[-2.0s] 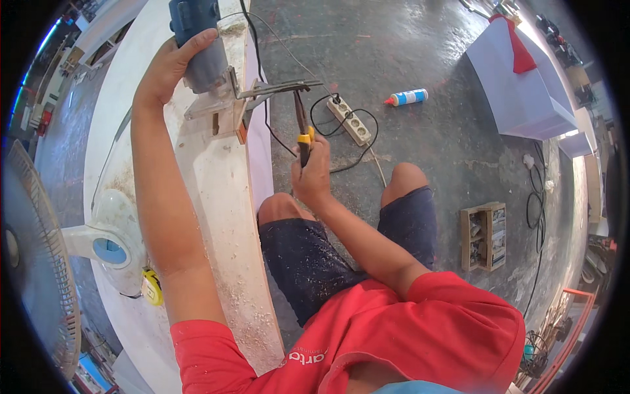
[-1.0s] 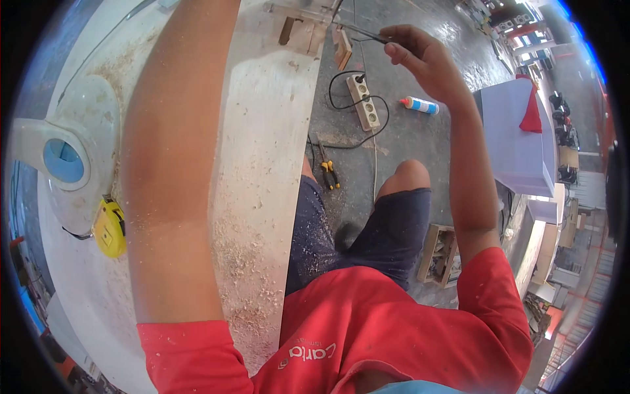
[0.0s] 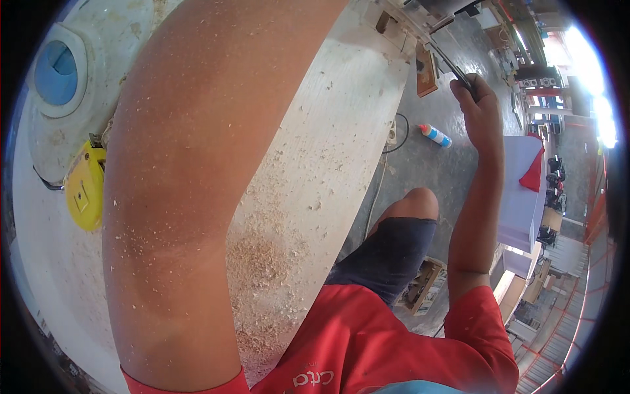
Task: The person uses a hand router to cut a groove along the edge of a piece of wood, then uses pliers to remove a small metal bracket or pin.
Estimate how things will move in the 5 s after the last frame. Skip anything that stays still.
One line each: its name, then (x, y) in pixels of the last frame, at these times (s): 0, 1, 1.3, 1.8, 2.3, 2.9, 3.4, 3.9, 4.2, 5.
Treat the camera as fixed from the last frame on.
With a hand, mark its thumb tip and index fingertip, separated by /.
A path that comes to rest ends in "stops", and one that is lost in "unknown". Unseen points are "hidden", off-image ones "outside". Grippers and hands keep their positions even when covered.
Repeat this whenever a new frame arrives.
blue trim router with edge guide: (423, 8) (425, 6) (418, 9) (419, 10) (416, 11) (414, 7) (411, 16) outside (399, 12) (397, 28)
left hand: (497, 8)/outside (492, 2)/outside (495, 2)/outside outside outside outside outside outside outside outside
right hand: (453, 82)/(458, 90) (470, 86)/(460, 76) (465, 91)/(451, 74) (453, 89)/(448, 85) (466, 91)/(467, 80) (454, 86)/(444, 74) (449, 84)/(438, 73) (455, 88)/(439, 71) (459, 87)/(442, 69) (462, 83)/(443, 72)

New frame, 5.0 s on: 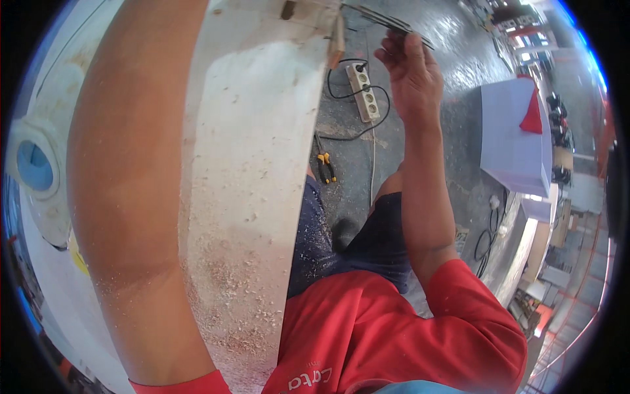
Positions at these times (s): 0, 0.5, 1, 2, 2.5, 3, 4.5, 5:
blue trim router with edge guide: (317, 4) outside outside outside outside outside outside outside
right hand: (415, 38)/(394, 32) (428, 39)/(404, 27) (421, 39)/(393, 40) (380, 34)/(373, 44) (378, 38)/(366, 31) (380, 36)/(368, 34) (394, 36)/(381, 35) (420, 34)/(395, 35)

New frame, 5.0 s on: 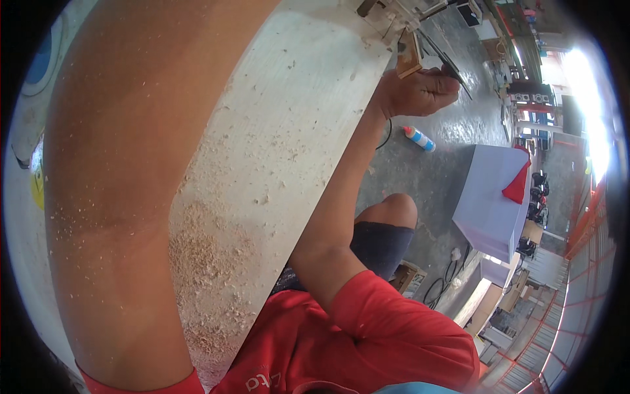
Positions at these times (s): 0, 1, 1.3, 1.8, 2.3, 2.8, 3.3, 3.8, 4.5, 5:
blue trim router with edge guide: (408, 6) outside outside outside outside stops
yellow and black long-nose pliers: (315, 168) (313, 162) (319, 169) (481, 133) (524, 105) (522, 69) (515, 74) (515, 73) (492, 94) (478, 98)
right hand: (461, 83)/(436, 74) (293, 166)/(309, 162) (292, 172)/(305, 171) (400, 121)/(406, 109) (514, 115)/(519, 105) (534, 76)/(530, 54) (526, 85)/(529, 76) (522, 76)/(521, 62) (491, 96)/(497, 91) (461, 98)/(473, 94)

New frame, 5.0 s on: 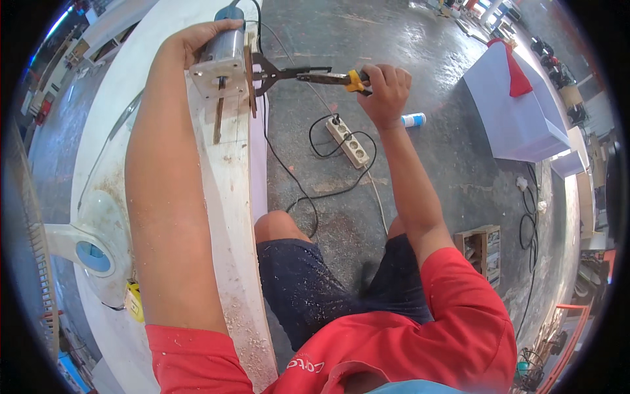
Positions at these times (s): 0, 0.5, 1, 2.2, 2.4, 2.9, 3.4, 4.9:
blue trim router with edge guide: (224, 47) (213, 43) (202, 56) (226, 39) (220, 41) (214, 54) (218, 56) (226, 23)
yellow and black long-nose pliers: (350, 81) (411, 177) hidden hidden hidden hidden hidden hidden
left hand: (242, 23)/(238, 42) (224, 29)/(215, 54) (208, 47)/(202, 54) outside outside (187, 123)/(193, 103) (214, 154)/(204, 116) (219, 97)/(214, 77)
right hand: (366, 80)/(364, 70) (407, 188)/(417, 183) (309, 84)/(310, 55) (200, 54)/(231, 40) (191, 56)/(225, 40) (187, 69)/(222, 46) (186, 75)/(219, 49) (205, 29)/(232, 22)

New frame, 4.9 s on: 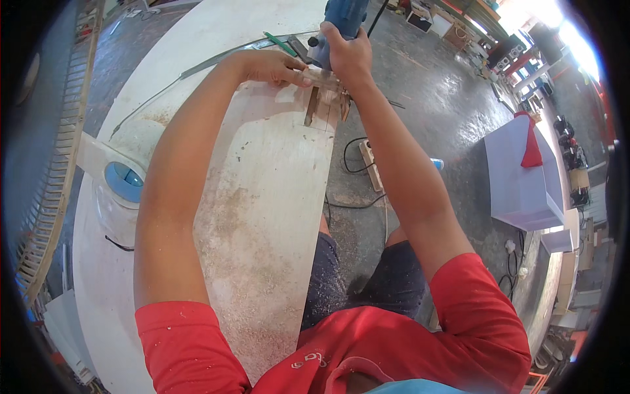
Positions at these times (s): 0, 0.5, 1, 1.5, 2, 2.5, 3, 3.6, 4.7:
blue trim router with edge guide: (338, 30) (340, 25) (340, 29) (338, 32) (335, 32) (335, 36) (331, 50) (332, 59) (333, 47)
left hand: (311, 87)/(300, 67) (314, 82)/(306, 70) (306, 91)/(298, 64) (305, 93)/(304, 65) (300, 93)/(298, 62) (301, 101)/(300, 71) (294, 125)/(291, 88) (291, 138)/(291, 96) (296, 120)/(294, 84)
right hand: (324, 26)/(339, 30) (325, 23)/(339, 28) (322, 30)/(341, 29) (321, 32)/(339, 29) (318, 33)/(337, 31) (318, 36)/(337, 35) (312, 55)/(333, 49) (309, 64)/(333, 55) (313, 52)/(335, 46)

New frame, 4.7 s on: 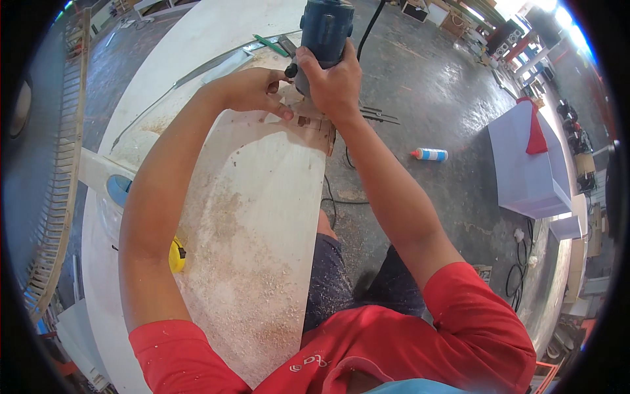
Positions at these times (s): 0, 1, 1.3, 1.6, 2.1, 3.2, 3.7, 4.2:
blue trim router with edge guide: (321, 44) (322, 29) (320, 46) (319, 55) (319, 54) (320, 42) (324, 27) (325, 23)
left hand: (290, 121)/(287, 85) (292, 93)/(289, 75) (287, 126)/(283, 94) (283, 138)/(272, 104) (283, 128)/(271, 99) (288, 109)/(272, 84) (295, 93)/(295, 67) (299, 84)/(296, 66)
right hand: (300, 52)/(323, 43) (308, 29)/(324, 33) (302, 50)/(321, 48) (296, 66)/(318, 58) (294, 63)/(322, 52) (300, 46)/(325, 37) (307, 29)/(328, 26) (311, 21)/(328, 25)

